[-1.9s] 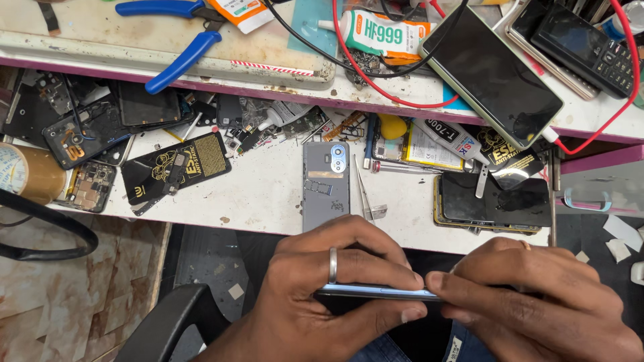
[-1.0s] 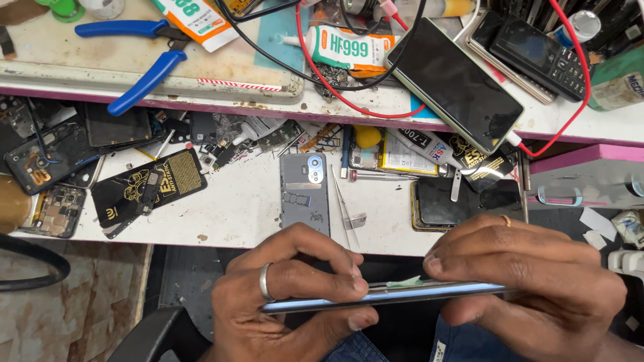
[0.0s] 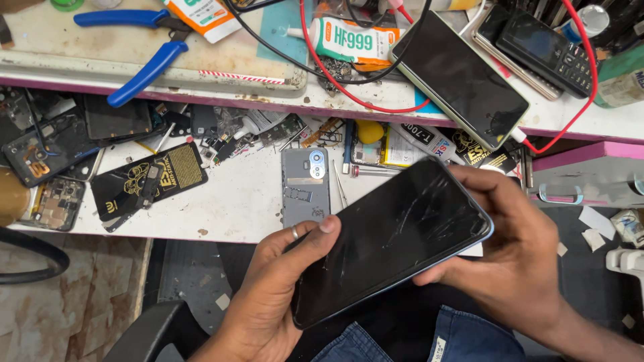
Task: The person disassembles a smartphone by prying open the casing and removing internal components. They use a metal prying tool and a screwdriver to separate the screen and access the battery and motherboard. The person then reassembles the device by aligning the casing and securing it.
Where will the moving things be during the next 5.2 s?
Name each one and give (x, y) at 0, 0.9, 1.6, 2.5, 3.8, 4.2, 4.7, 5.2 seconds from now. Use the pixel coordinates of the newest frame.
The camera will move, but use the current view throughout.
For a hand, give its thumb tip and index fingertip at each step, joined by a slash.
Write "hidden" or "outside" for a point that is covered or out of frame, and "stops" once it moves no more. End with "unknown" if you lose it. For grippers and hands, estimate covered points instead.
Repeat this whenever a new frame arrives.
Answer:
blue smartphone with cracked screen and open back: (390, 243) (369, 259) (373, 263) (378, 261) (386, 262) (395, 234) (419, 273) (422, 281)
left hand: (328, 223)/(345, 237) (329, 229)/(341, 251) (329, 235)/(340, 255) (326, 240)/(339, 261) (324, 235)/(358, 262) (361, 283)/(357, 239) (394, 324)/(362, 291) (408, 340)/(367, 316)
right hand: (416, 276)/(443, 173) (433, 265)/(412, 243) (410, 278)/(418, 245) (387, 287)/(419, 235) (398, 271)/(435, 224) (428, 230)/(454, 207) (440, 292)/(487, 250) (448, 296)/(492, 259)

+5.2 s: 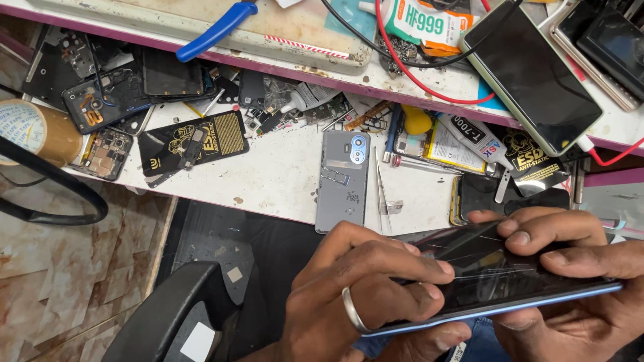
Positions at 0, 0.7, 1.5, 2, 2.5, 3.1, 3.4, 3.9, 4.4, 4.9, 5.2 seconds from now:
blue smartphone with cracked screen and open back: (483, 282) (501, 283) (493, 264) (476, 220) (420, 213) (408, 212) (412, 206) (418, 190) (426, 235) (419, 237) (382, 187)
left hand: (468, 339)/(427, 308) (463, 343)/(445, 294) (436, 317)/(421, 261) (383, 229)/(404, 203) (325, 178)/(367, 184) (313, 171)/(351, 184) (304, 161)/(351, 177) (326, 161)/(364, 180) (420, 252)/(396, 202) (417, 244)/(395, 201) (351, 174)/(328, 117)
right hand: (506, 301)/(557, 269) (529, 305)/(570, 272) (598, 264)/(560, 243) (551, 232)/(537, 208) (511, 199)/(470, 177) (506, 187)/(468, 195) (507, 183)/(466, 189) (510, 186)/(474, 163) (446, 220)/(414, 221) (433, 231)/(411, 248) (435, 240)/(410, 204)

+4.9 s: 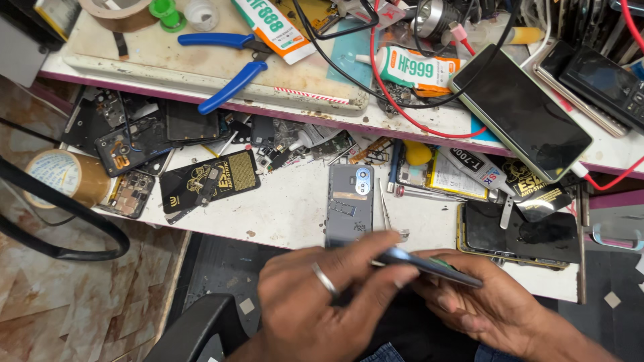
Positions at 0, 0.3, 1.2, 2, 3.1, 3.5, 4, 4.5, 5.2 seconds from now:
blue smartphone with cracked screen and open back: (418, 263) (381, 218) (442, 322) (417, 325) (457, 332) (450, 326) (354, 262) (336, 242) (326, 236)
silver screwdriver with red cap: (426, 194) (426, 194) (426, 194) (407, 196) (339, 205) (338, 206) (446, 234) (423, 271) (366, 361)
SIM card tray: (342, 208) (342, 208) (342, 208) (342, 208) hidden hidden (386, 232) (339, 334) (320, 319)
left hand: (408, 270)/(387, 232) (351, 208)/(330, 158) (325, 206)/(420, 279) (407, 272)/(425, 306) (463, 343)/(482, 352) (454, 330)/(478, 323) (335, 214)/(366, 215) (317, 199)/(345, 199) (303, 194)/(333, 191)
right hand: (436, 258)/(416, 275) (435, 267)/(411, 232) (549, 298)/(497, 277) (422, 209)/(414, 187) (352, 215)/(363, 202) (351, 216)/(359, 205) (439, 236)/(442, 238) outside (378, 320)/(383, 320)

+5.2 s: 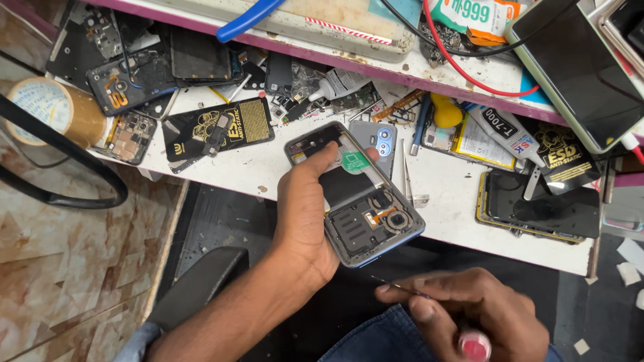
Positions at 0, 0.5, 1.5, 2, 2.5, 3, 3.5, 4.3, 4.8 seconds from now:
blue smartphone with cracked screen and open back: (353, 194) (329, 179) (327, 174) (342, 178) (377, 204) (366, 196) (345, 190) (321, 191) (330, 196)
silver screwdriver with red cap: (471, 342) (455, 297) (437, 302) (408, 295) (421, 275) (433, 258) (471, 194) (419, 206) (419, 203)
SIM card tray: (394, 286) (397, 259) (381, 259) (368, 273) hidden hidden hidden hidden hidden
left hand: (331, 144)/(363, 144) (297, 128)/(335, 123) (294, 125)/(319, 114) (321, 123)/(359, 126) (364, 147)/(388, 150) (361, 138)/(377, 140) (357, 141)/(370, 149) (283, 121)/(334, 145) (301, 130)/(353, 150)
right hand: (417, 288)/(423, 288) (407, 277)/(403, 279) (394, 271)/(392, 296) (357, 292)/(365, 301) (352, 310)/(363, 253) (423, 270)/(410, 246) (477, 192)/(483, 182) (408, 211)/(427, 202) (410, 207)/(427, 198)

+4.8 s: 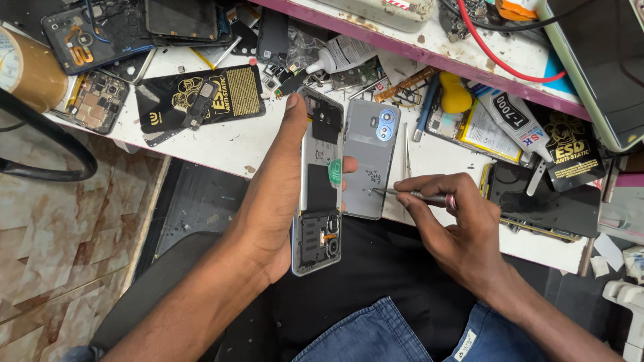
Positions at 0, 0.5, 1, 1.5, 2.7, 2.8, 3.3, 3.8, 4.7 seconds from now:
blue smartphone with cracked screen and open back: (318, 182) (319, 184) (320, 185) (344, 214) (356, 218) (357, 218) (354, 219) (341, 215) (346, 216)
silver screwdriver with red cap: (418, 196) (417, 196) (433, 182) (451, 177) (445, 180) (445, 180) (448, 177) (447, 178) (423, 186)
left hand: (288, 103)/(347, 131) (290, 104)/(347, 131) (293, 104)/(350, 128) (325, 132)/(373, 169) (333, 130)/(383, 167) (334, 133)/(382, 170) (334, 137)/(379, 174) (323, 139)/(361, 178) (331, 137)/(365, 179)
right hand: (406, 199)/(426, 190) (404, 197)/(425, 190) (427, 183)/(453, 174) (451, 168)/(471, 161) (444, 171)/(463, 164) (443, 171)/(462, 164) (447, 167)/(465, 161) (440, 172)/(462, 167) (417, 183)/(431, 179)

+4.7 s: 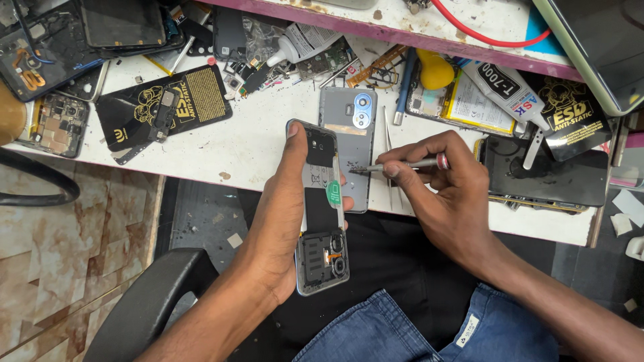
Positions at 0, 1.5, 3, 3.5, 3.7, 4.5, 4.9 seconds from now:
blue smartphone with cracked screen and open back: (320, 208) (361, 231) (363, 229) (360, 228) (360, 229) (374, 231) (375, 230)
silver screwdriver with red cap: (402, 166) (444, 146) (459, 148) (471, 168) (474, 181) (498, 225) (495, 229)
left hand: (289, 128)/(341, 166) (333, 151)/(398, 175) (354, 165)/(399, 182) (339, 149)/(395, 176) (373, 176)/(397, 192) (383, 189)/(403, 206) (383, 190)/(403, 205)
right hand: (395, 164)/(411, 157) (465, 136)/(468, 131) (477, 141)/(495, 123) (475, 162)/(514, 144) (471, 173)/(515, 156) (487, 223)/(544, 197) (483, 223)/(545, 210)

